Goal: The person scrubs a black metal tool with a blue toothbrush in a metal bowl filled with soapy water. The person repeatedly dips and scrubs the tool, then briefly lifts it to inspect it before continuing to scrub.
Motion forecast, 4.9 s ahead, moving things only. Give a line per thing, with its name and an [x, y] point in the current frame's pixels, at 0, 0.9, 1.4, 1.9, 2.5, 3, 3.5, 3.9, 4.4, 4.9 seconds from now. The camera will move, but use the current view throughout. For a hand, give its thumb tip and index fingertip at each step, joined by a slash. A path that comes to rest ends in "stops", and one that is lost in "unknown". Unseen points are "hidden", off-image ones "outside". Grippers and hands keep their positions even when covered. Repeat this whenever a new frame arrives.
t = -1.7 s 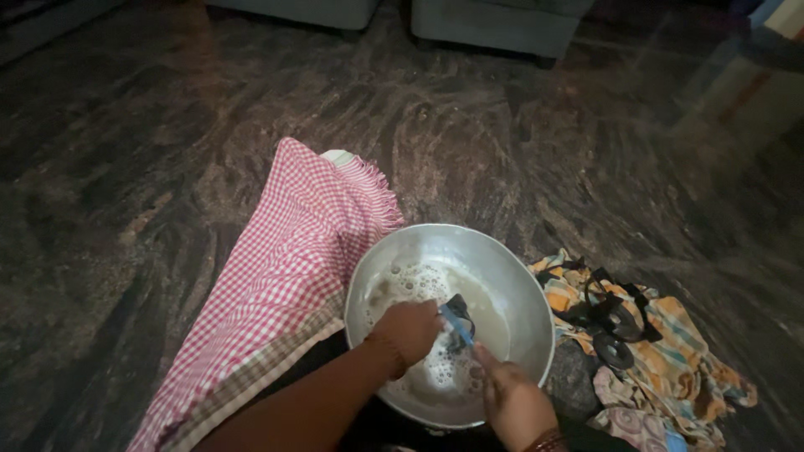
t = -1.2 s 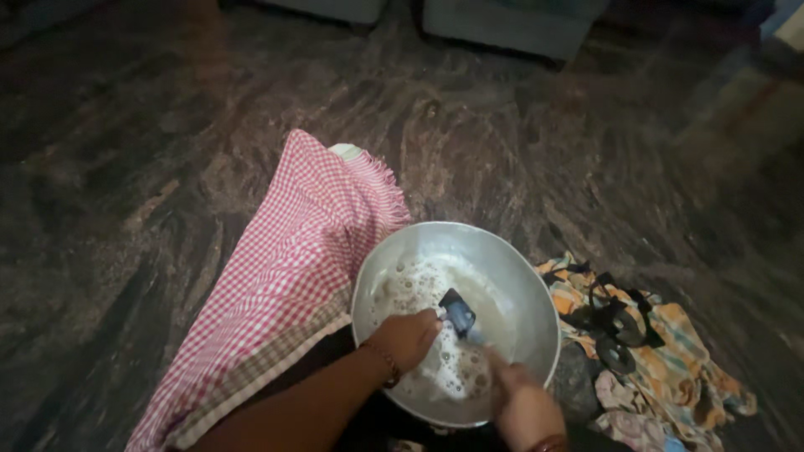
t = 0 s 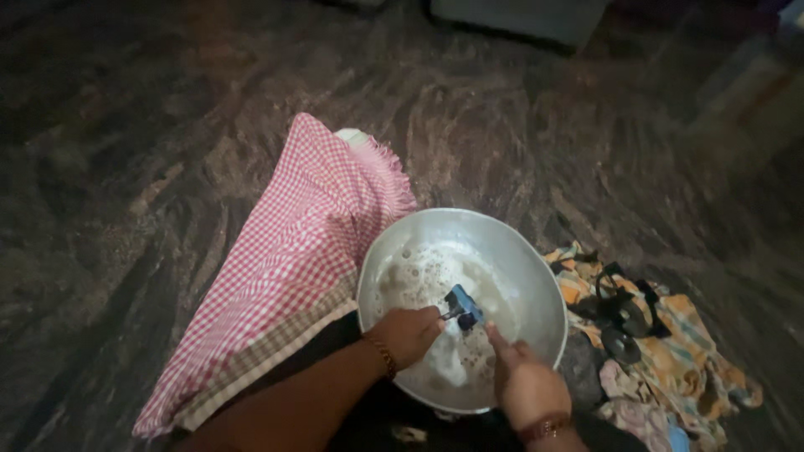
black metal pronged tool: [455, 306] [458, 312] [458, 313] [458, 312] [450, 321] [454, 321] [457, 311] [440, 308] stops
blue toothbrush: [475, 313] [477, 324] [478, 325] [485, 329] [479, 334] [477, 333] [465, 335] [471, 321] [483, 315] [455, 331]
left hand: [440, 325]/[430, 327] [443, 326]/[431, 332] [443, 334]/[431, 338] [444, 331]/[433, 333] [436, 338]/[425, 345] [460, 336]/[446, 324] [443, 335]/[434, 324] [428, 328]/[413, 322] stops
right hand: [500, 371]/[487, 334] [506, 373]/[490, 343] [508, 379]/[492, 346] [517, 385]/[503, 355] [507, 376]/[501, 351] [498, 383]/[493, 351] [504, 381]/[489, 349] [504, 375]/[490, 344] [502, 361]/[492, 335] [493, 378]/[478, 344]

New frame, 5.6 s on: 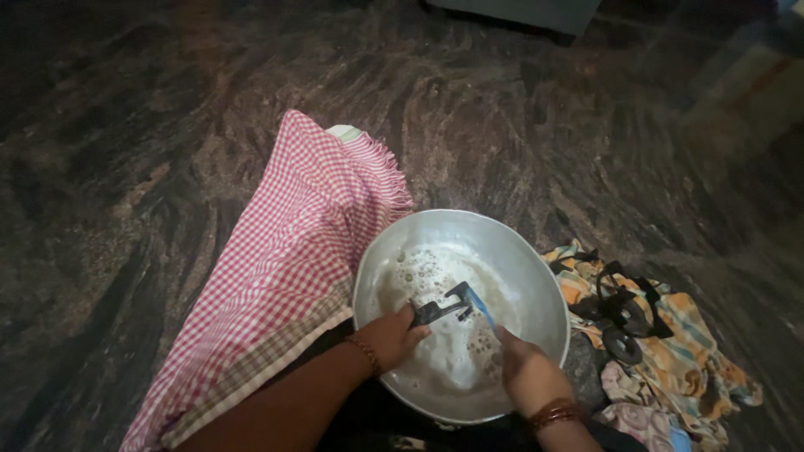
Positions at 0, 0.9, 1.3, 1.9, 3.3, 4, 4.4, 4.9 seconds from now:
black metal pronged tool: [438, 308] [441, 294] [466, 279] [424, 258] [450, 301] [453, 295] [453, 290] [446, 294]
blue toothbrush: [484, 311] [467, 317] [524, 306] [532, 296] [456, 325] [465, 320] [461, 320] [480, 308]
left hand: [428, 329]/[412, 320] [434, 295]/[413, 247] [454, 281]/[441, 287] [414, 304]/[414, 300] [442, 323]/[434, 315] [450, 314]/[441, 305] [447, 315]/[445, 305] [444, 314]/[435, 299]
right hand: [507, 353]/[497, 326] [501, 366]/[491, 338] [538, 347]/[539, 326] [546, 334]/[548, 312] [499, 382]/[485, 342] [502, 371]/[486, 331] [506, 369]/[488, 332] [509, 362]/[497, 330]

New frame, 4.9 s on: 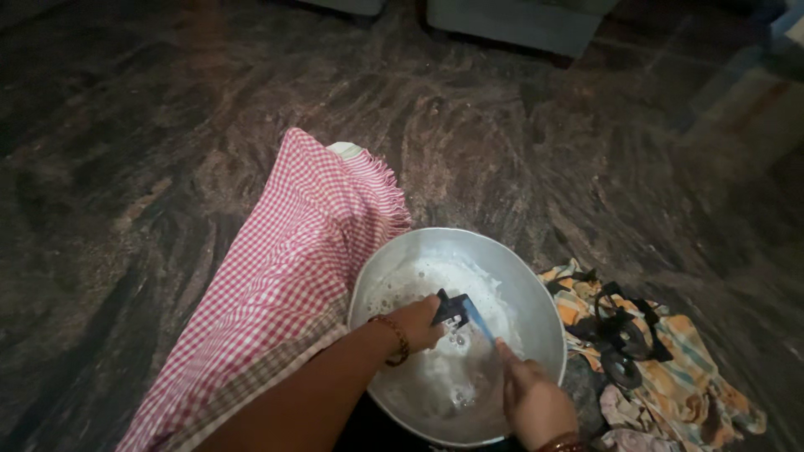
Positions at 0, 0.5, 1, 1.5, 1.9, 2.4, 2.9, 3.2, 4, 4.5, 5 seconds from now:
black metal pronged tool: [447, 310] [446, 310] [448, 318] [440, 317] stops
blue toothbrush: [481, 325] [474, 323] [457, 329] [454, 333] [451, 330] [451, 336] [473, 321] [448, 328] [451, 342] [471, 323] [465, 321]
left hand: [444, 331]/[436, 315] [444, 332]/[431, 317] [445, 336]/[433, 321] [431, 337]/[419, 324] [428, 334]/[416, 321] [424, 332]/[416, 322] [423, 325]/[409, 325] [412, 308]/[404, 318] [412, 315]/[413, 317] stops
right hand: [509, 382]/[497, 348] [498, 381]/[487, 344] [487, 376]/[477, 342] [479, 385]/[465, 344] [485, 388]/[474, 347] [480, 391]/[469, 349] [487, 374]/[481, 342] [476, 389]/[467, 346] [479, 390]/[469, 357] [492, 373]/[482, 342] [488, 376]/[479, 343]

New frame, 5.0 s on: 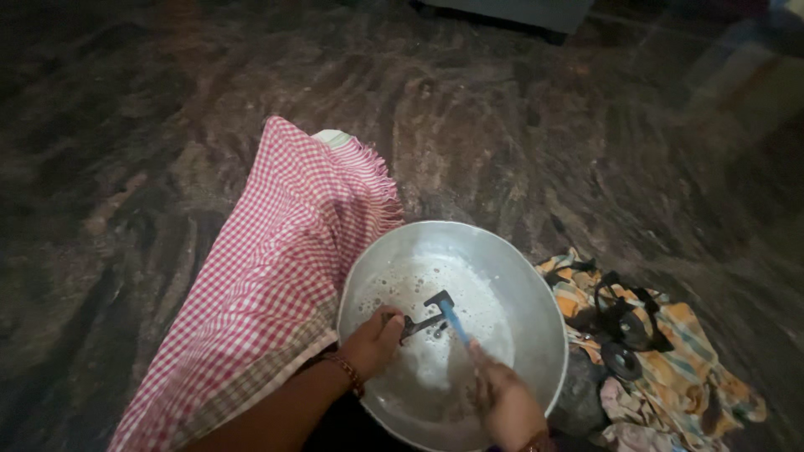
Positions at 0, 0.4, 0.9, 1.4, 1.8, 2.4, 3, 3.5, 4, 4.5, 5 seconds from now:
black metal pronged tool: [425, 320] [426, 322] [427, 321] [425, 326] [428, 323] [429, 319] [428, 319] [424, 323] [441, 312] [429, 313] [422, 310]
blue toothbrush: [456, 324] [456, 326] [454, 307] [451, 306] [461, 296] [451, 348] [444, 337] [429, 346] [473, 330] [485, 364] [467, 328]
left hand: [399, 319]/[402, 321] [401, 321]/[403, 320] [404, 319]/[402, 317] [407, 319]/[402, 319] [409, 321]/[405, 321] [408, 318]/[403, 315] [405, 314]/[405, 319] [396, 308]/[405, 321] [423, 315]/[422, 307] [406, 326]/[404, 326] [405, 333]/[398, 338]
right hand: [481, 381]/[471, 346] [488, 379]/[475, 342] [487, 352]/[469, 323] [492, 360]/[470, 321] [501, 359]/[483, 313] [481, 381]/[474, 352] [474, 393]/[466, 353] [474, 401]/[456, 359] [489, 381]/[486, 354] [507, 379]/[507, 368] [487, 384]/[478, 346]

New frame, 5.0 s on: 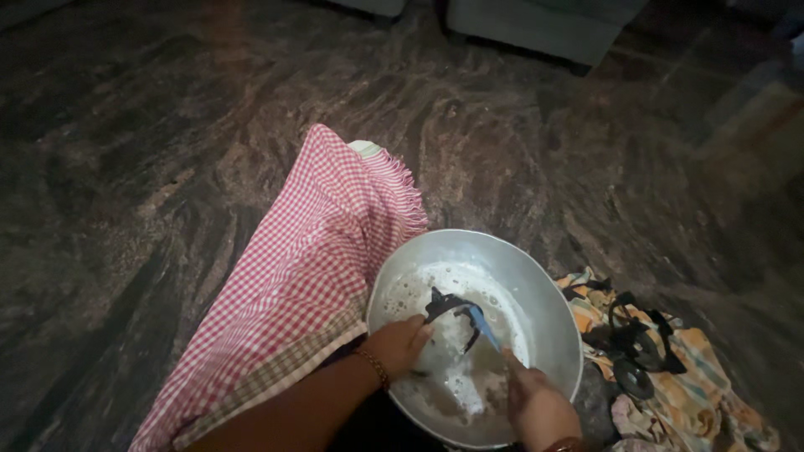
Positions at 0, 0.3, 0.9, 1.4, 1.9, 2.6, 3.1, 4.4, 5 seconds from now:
black metal pronged tool: [446, 311] [452, 313] [456, 319] [456, 323] [459, 330] [460, 335] [462, 335] [456, 332] [449, 328]
blue toothbrush: [487, 333] [457, 341] [469, 335] [503, 339] [481, 340] [497, 348] [501, 363] hidden hidden
left hand: [429, 331]/[421, 336] [432, 332]/[425, 333] [436, 337]/[427, 342] [436, 342]/[431, 338] [437, 352]/[435, 347] [437, 352]/[423, 357] [436, 354]/[425, 354] [437, 340]/[426, 342] [431, 335]/[427, 328]
right hand: [503, 387]/[497, 350] [489, 402]/[477, 362] [499, 393]/[485, 357] [524, 385]/[512, 357] [509, 381]/[503, 357] [518, 396]/[509, 374] [511, 396]/[508, 368] outside outside

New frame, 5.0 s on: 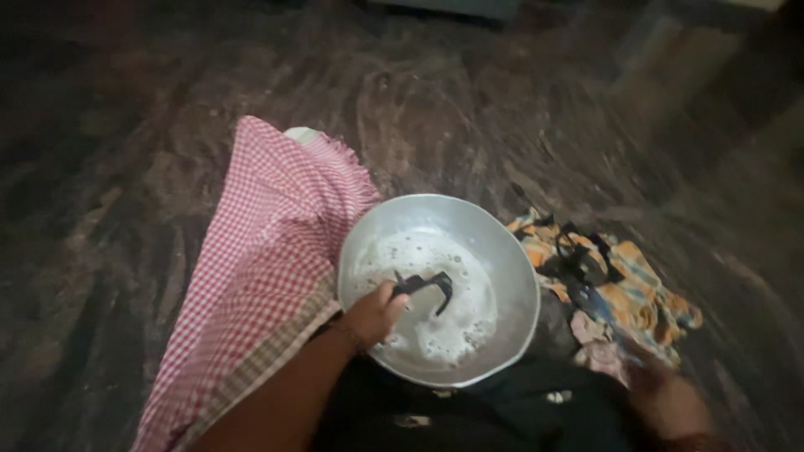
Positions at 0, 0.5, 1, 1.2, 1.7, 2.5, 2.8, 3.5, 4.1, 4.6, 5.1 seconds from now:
blue toothbrush: hidden [466, 305] [454, 304] [466, 308] [450, 308] [441, 312] [437, 313] [466, 310] stops
left hand: [406, 297]/[400, 293] [408, 306]/[402, 302] [409, 310]/[399, 304] [408, 311]/[398, 307] [407, 312]/[396, 308] [405, 309]/[396, 310] [408, 314]/[396, 313] [408, 315]/[397, 314] [404, 310]/[395, 307] stops
right hand: [627, 371]/[627, 355] [479, 337]/[474, 315] [479, 349]/[475, 323] [483, 350]/[477, 324] [478, 352]/[472, 324] [474, 353]/[465, 325] [475, 355]/[467, 324] [482, 344]/[475, 321] [486, 345]/[477, 322] [489, 339]/[479, 319] [479, 338]/[471, 320]

